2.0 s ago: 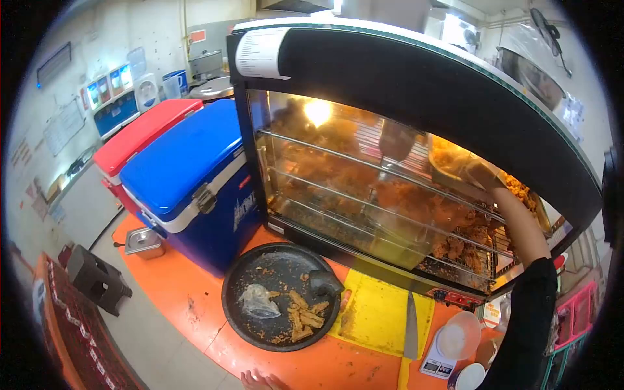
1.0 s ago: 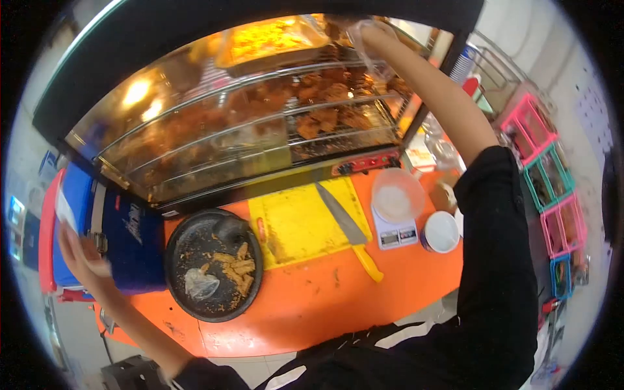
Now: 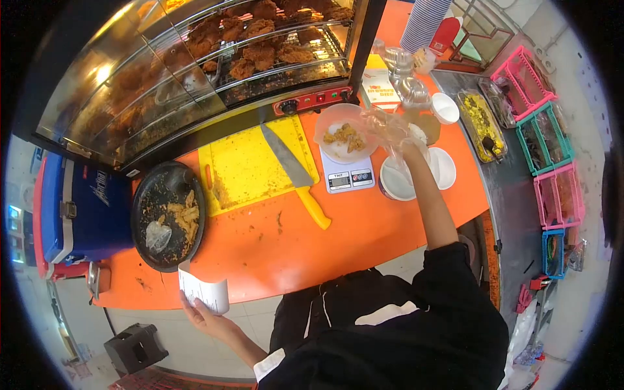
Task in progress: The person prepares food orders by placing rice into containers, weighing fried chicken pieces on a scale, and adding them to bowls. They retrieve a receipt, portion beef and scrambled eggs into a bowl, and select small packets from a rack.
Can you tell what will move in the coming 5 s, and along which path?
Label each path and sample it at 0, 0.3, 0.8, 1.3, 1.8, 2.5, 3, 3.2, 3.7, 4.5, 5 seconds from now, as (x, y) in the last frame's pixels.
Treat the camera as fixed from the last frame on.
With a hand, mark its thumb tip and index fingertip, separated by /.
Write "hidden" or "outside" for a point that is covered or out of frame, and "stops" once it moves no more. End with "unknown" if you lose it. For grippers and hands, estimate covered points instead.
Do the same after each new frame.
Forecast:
white paper receipt: (204, 291) (196, 291) (173, 295) (159, 259) (161, 300) (182, 300) (187, 299) (187, 299) (188, 295) (190, 288) (191, 288)
left hand: (194, 300)/(180, 290) (192, 304)/(175, 298) (160, 304)/(156, 303) (149, 263)/(138, 265) (160, 315)/(141, 313) (189, 323)/(165, 319) (194, 320)/(170, 315) (193, 318)/(170, 312) unknown
right hand: (371, 124)/(369, 119) (343, 57)/(336, 51) outside outside outside (357, 132)/(357, 130) (357, 121)/(355, 119) (358, 118)/(355, 118) (363, 132)/(363, 129) (356, 122)/(354, 120) (358, 123)/(354, 119)

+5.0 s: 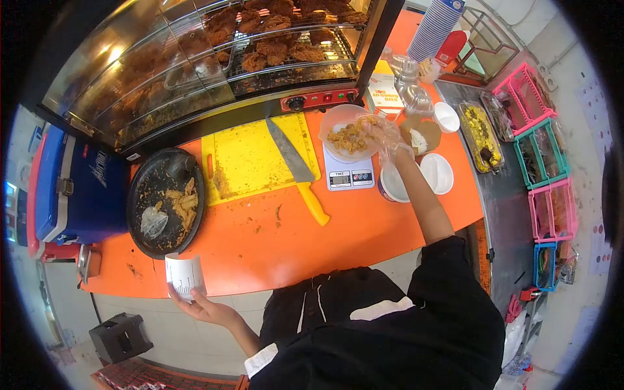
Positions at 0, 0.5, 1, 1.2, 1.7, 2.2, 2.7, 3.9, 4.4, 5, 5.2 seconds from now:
white paper receipt: (185, 276) (187, 272) (180, 269) (174, 269) (189, 258) (230, 261) (299, 298) (319, 235) (323, 226) (322, 218) (338, 206)
portion of small fried chicken pieces: (347, 138) (347, 138) (347, 138) (347, 138) (347, 138) (343, 136) (373, 114) (395, 184) stops
left hand: (189, 291)/(168, 283) (193, 288)/(170, 280) (189, 278)/(165, 275) (181, 278)/(158, 276) (193, 267)/(172, 261) (238, 273)/(211, 270) (311, 308)/(282, 312) (333, 248)/(306, 238) (337, 241)/(313, 227) (334, 230)/(303, 217) (339, 221)/(314, 202)
right hand: (365, 123)/(360, 119) (389, 112)/(381, 109) (317, 50)/(308, 42) outside (348, 114)/(343, 112) (334, 137)/(333, 123) (376, 109)/(366, 107) (405, 190)/(405, 173) (411, 192)/(410, 177) (368, 139)/(362, 134) (347, 140)/(341, 136)

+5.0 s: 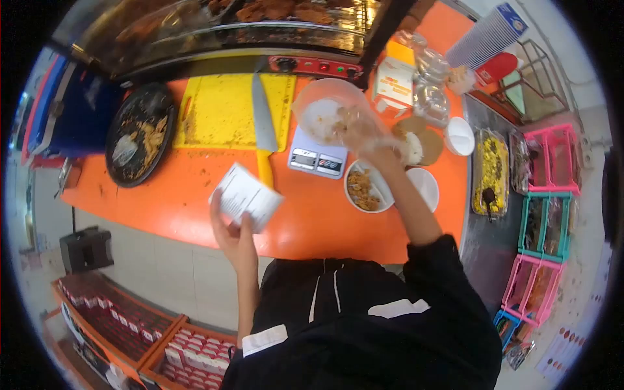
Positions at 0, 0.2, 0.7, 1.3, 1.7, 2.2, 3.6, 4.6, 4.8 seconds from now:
white paper receipt: (246, 197) (264, 191) (304, 201) (318, 217) (321, 219) (288, 199) (348, 224) stops
green sauce packet: hidden hidden hidden hidden hidden hidden (527, 180) (547, 213) (553, 202)
left hand: (248, 215)/(220, 190) (246, 209)/(237, 178) (269, 232)/(278, 180) (288, 257)/(291, 194) (289, 258)/(295, 196) (278, 213)/(278, 180) (411, 233)/(406, 220) (551, 206)/(548, 207) (556, 189)/(554, 194)
right hand: (343, 125)/(338, 117) (323, 119)/(319, 113) (360, 173)/(362, 161) (356, 198)/(357, 182) (356, 201)/(370, 173) (389, 193)/(387, 173) (525, 191)/(527, 190) (571, 213)/(572, 213) (573, 201)/(571, 202)

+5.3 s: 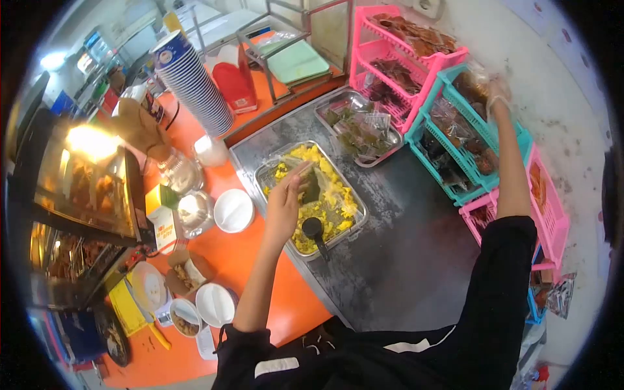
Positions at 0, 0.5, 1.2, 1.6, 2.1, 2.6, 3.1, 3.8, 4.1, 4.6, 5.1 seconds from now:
green sauce packet: (307, 184) (370, 131) hidden hidden hidden hidden hidden hidden hidden hidden hidden
green sauce packet: hidden hidden (357, 99) (332, 115) (335, 92) (260, 266) (228, 372) (188, 303) stops
dark red sauce packet: hidden (484, 106) (480, 99) (478, 100) (463, 86) (259, 277) (238, 357) (182, 313) (187, 315) (175, 317) (186, 314)
left hand: (300, 173)/(310, 163) (366, 122)/(364, 125) (348, 89)/(347, 90) (331, 97)/(321, 93) (332, 89)/(328, 91) (233, 269)/(244, 260) (204, 374)/(205, 370) (173, 311)/(172, 303) (176, 315)/(175, 306) (170, 311)/(172, 308) (172, 306)/(174, 302)
right hand: (491, 75)/(490, 77) (494, 89)/(493, 89) (492, 83)/(486, 80) (489, 83)/(484, 82) (467, 81)/(462, 87) (243, 265)/(246, 267) (223, 349)/(221, 344) (175, 317)/(172, 311) (182, 321)/(181, 314) (172, 325)/(171, 316) (191, 320)/(181, 310)

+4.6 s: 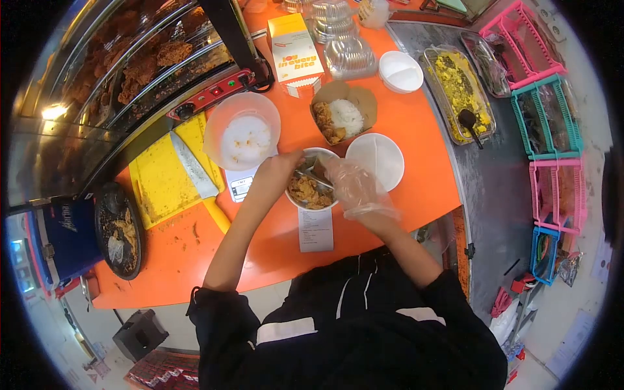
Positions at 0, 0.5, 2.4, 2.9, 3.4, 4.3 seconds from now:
white divided paper bowl: (314, 179) (317, 177) (333, 177) stops
white divided paper bowl: (376, 162) (376, 162) (235, 125) (224, 132) stops
green sauce packet: (309, 165) (317, 164) hidden (331, 160) stops
dark red sauce packet: (325, 173) (330, 172) hidden (338, 170) stops
left hand: (294, 168)/(299, 162) (308, 157)/(315, 150) (208, 178)/(200, 170) (212, 161)/(206, 151) (187, 190)/(181, 176) (187, 305)/(176, 299)
right hand: (336, 179)/(334, 165) (353, 177)/(343, 160) (261, 123)/(263, 127) (266, 185)/(278, 172) (275, 176)/(281, 165) (273, 185)/(283, 167)

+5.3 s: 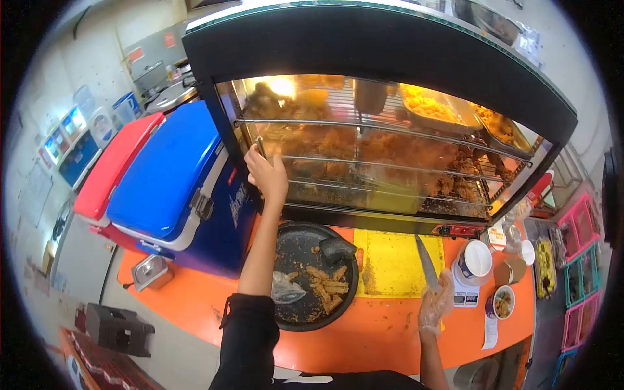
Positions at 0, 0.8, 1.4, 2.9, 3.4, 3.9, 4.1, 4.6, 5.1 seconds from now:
sliding glass door: (330, 144) (453, 154) (474, 168) stops
lidded steel pan with spoon: (371, 96) (371, 96) (370, 96) (364, 100) (364, 101) (358, 104) (369, 123) (423, 275) (463, 329)
left hand: (273, 154)/(254, 146) (398, 189)/(372, 152) (336, 93)/(324, 84) (330, 82)/(336, 87) (332, 79)/(334, 79) (314, 88)/(320, 87) (326, 118)/(325, 113) (391, 300)/(397, 296) (455, 347)/(454, 348)
right hand: (432, 290)/(446, 274) (378, 214)/(382, 199) (394, 75)/(389, 80) (392, 88)/(391, 92) (393, 89)/(395, 92) (394, 101)/(388, 105) (409, 142)/(408, 140) (453, 320)/(450, 315) (483, 351)/(480, 347)

